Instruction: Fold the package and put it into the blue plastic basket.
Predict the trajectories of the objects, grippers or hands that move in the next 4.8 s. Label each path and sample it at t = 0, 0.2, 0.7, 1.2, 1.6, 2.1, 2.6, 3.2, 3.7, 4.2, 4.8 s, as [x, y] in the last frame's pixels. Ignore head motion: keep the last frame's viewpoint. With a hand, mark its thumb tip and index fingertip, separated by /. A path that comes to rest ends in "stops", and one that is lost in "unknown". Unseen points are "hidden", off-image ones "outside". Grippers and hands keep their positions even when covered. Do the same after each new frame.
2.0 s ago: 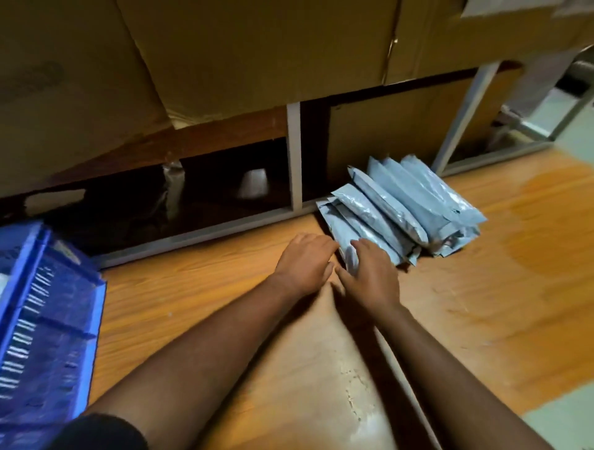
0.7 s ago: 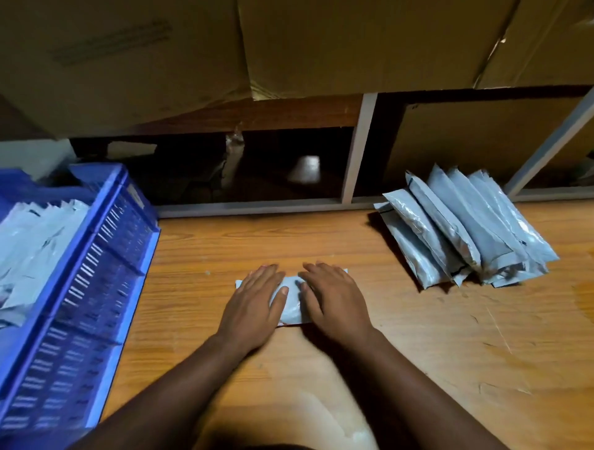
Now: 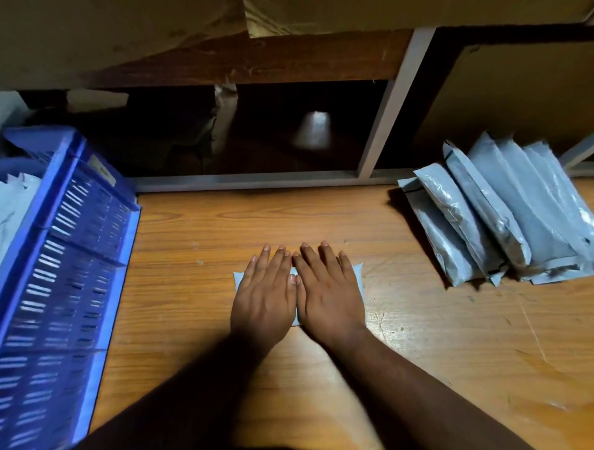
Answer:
grey plastic mailer package: [297, 295] [297, 297] [295, 298] [295, 296] [295, 300] [295, 302] [296, 299] [303, 299] [291, 310] [292, 305] [290, 302]
left hand: [289, 275]/[283, 254] [290, 276]/[284, 256] [287, 270]/[281, 246] [285, 259]/[278, 239] [285, 268]/[277, 246] [286, 278]/[277, 255] [286, 275]/[282, 247] [291, 287]/[280, 252] [268, 295]/[263, 260] [268, 346]/[265, 314] [282, 288]/[275, 266]
right hand: [301, 278]/[300, 256] [300, 280]/[300, 257] [301, 268]/[299, 250] [294, 257]/[295, 239] [296, 267]/[298, 245] [297, 279]/[298, 252] [307, 267]/[305, 246] [319, 280]/[320, 250] [331, 304]/[338, 276] [326, 340]/[336, 322] [290, 291]/[290, 263]

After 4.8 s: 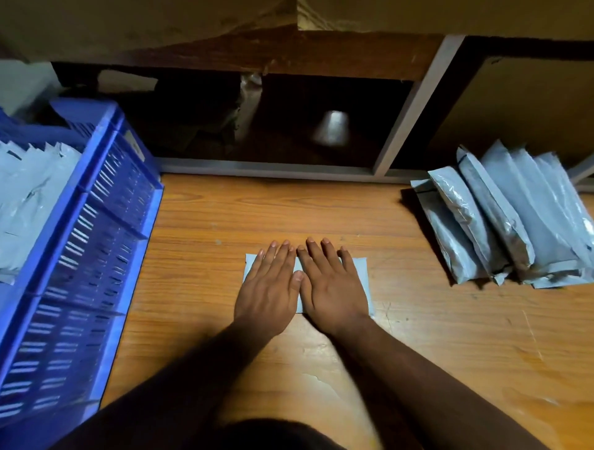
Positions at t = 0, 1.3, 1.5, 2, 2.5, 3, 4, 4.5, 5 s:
grey plastic mailer package: [303, 285] [307, 285] [303, 285] [304, 286] [306, 287] [301, 308] outside outside outside
left hand: [297, 270]/[289, 251] [296, 270]/[284, 240] [298, 270]/[295, 249] [295, 273]/[290, 246] [288, 273]/[278, 243] [288, 294]/[278, 275] outside outside outside
right hand: [304, 275]/[305, 249] [328, 264]/[331, 240] [308, 270]/[305, 249] [314, 279]/[316, 254] [335, 278]/[336, 249] [320, 302]/[329, 278] outside outside outside

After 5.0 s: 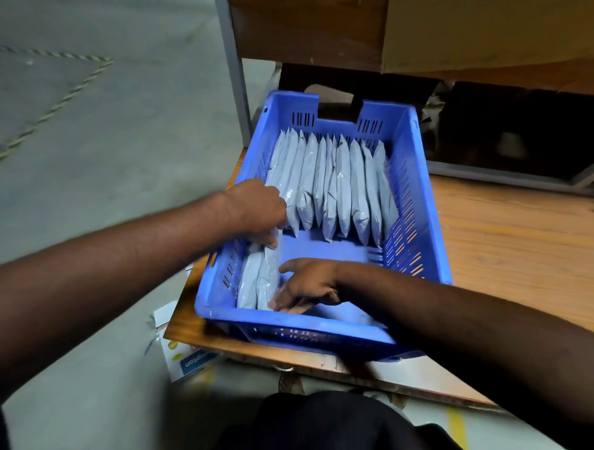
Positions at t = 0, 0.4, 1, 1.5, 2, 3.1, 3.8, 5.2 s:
grey plastic mailer package: [269, 272] [276, 257] [276, 257] hidden hidden hidden hidden hidden
grey plastic mailer package: outside outside outside outside outside [525, 265] [514, 265] [521, 269]
left hand: [276, 242]/[277, 228] [313, 204]/[319, 190] outside outside [589, 269]/outside [540, 247]/[523, 231] [534, 244]/[510, 229] [537, 247]/[516, 231]
right hand: [273, 310]/[281, 278] [342, 233]/[339, 224] outside outside outside [546, 249]/[532, 234] [539, 247]/[521, 235] [546, 250]/[534, 232]

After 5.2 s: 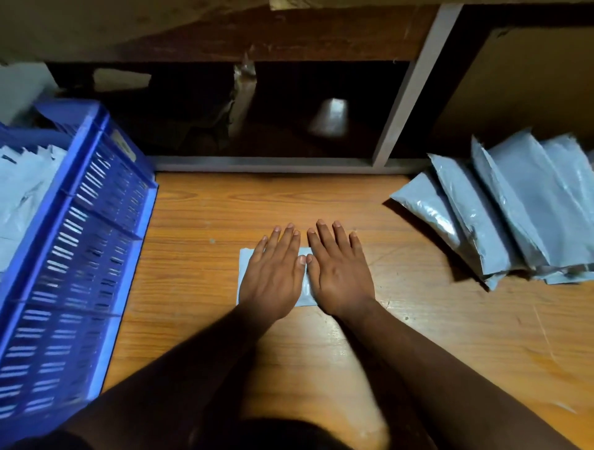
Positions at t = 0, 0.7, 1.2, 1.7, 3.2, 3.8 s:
grey plastic mailer package: [304, 276] [300, 276] [296, 253] [298, 269] stops
left hand: [299, 256]/[293, 233] [291, 264]/[283, 234] [264, 255]/[256, 244] [278, 270]/[283, 255] [292, 258]/[281, 227] [295, 260]/[292, 236]
right hand: [313, 257]/[315, 231] [310, 258]/[314, 235] [337, 261]/[331, 246] [324, 263]/[319, 243] [314, 256]/[317, 230] [301, 262]/[303, 236]

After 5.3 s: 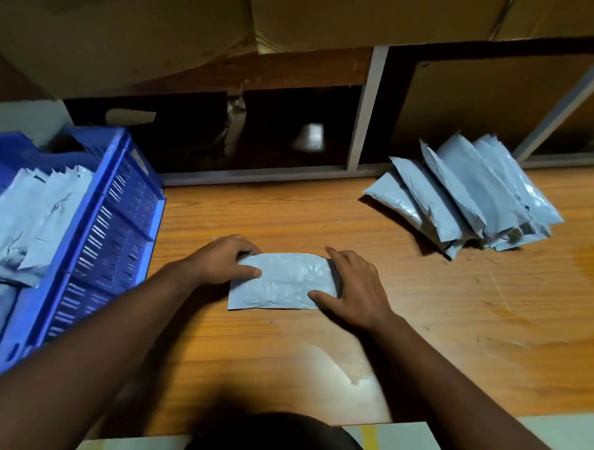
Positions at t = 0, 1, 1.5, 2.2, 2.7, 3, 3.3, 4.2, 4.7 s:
grey plastic mailer package: [284, 281] outside outside outside outside hidden hidden hidden hidden
grey plastic mailer package: [401, 201] [401, 201] [401, 201] [401, 201] [401, 201] [401, 201] [401, 201] [415, 193] [371, 211]
left hand: [260, 273]/[262, 257] outside outside outside [4, 271]/[37, 249] [212, 240]/[230, 218] [353, 239]/[362, 225] [357, 225]/[361, 206] [346, 236]/[351, 202]
right hand: [313, 292]/[328, 248] outside outside outside [30, 286]/[27, 276] [240, 261]/[226, 251] [347, 269]/[342, 261] [419, 213]/[414, 203] [391, 230]/[386, 227]

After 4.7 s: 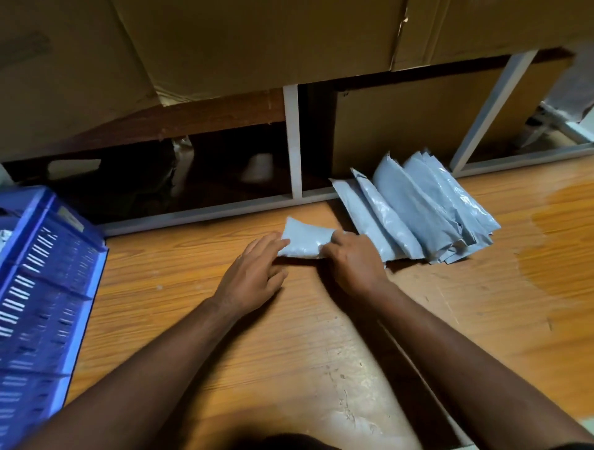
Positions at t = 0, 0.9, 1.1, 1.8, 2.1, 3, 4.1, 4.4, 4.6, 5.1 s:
grey plastic mailer package: [313, 241] [254, 296] [255, 297] [255, 298] stops
left hand: [286, 272]/[287, 237] [242, 281]/[239, 267] [242, 280]/[239, 268] [242, 278]/[236, 265] [242, 281]/[238, 267] [249, 284]/[240, 267] [241, 287]/[241, 272] [244, 288]/[243, 274] [244, 289]/[244, 277] [243, 291]/[237, 273]
right hand: [334, 258]/[329, 256] [253, 280]/[256, 271] [253, 279]/[256, 267] [252, 279]/[255, 262] [253, 278]/[255, 262] [266, 277]/[274, 257] [249, 289]/[249, 269] [252, 291]/[253, 272] [252, 293]/[254, 276] [268, 284]/[271, 265]

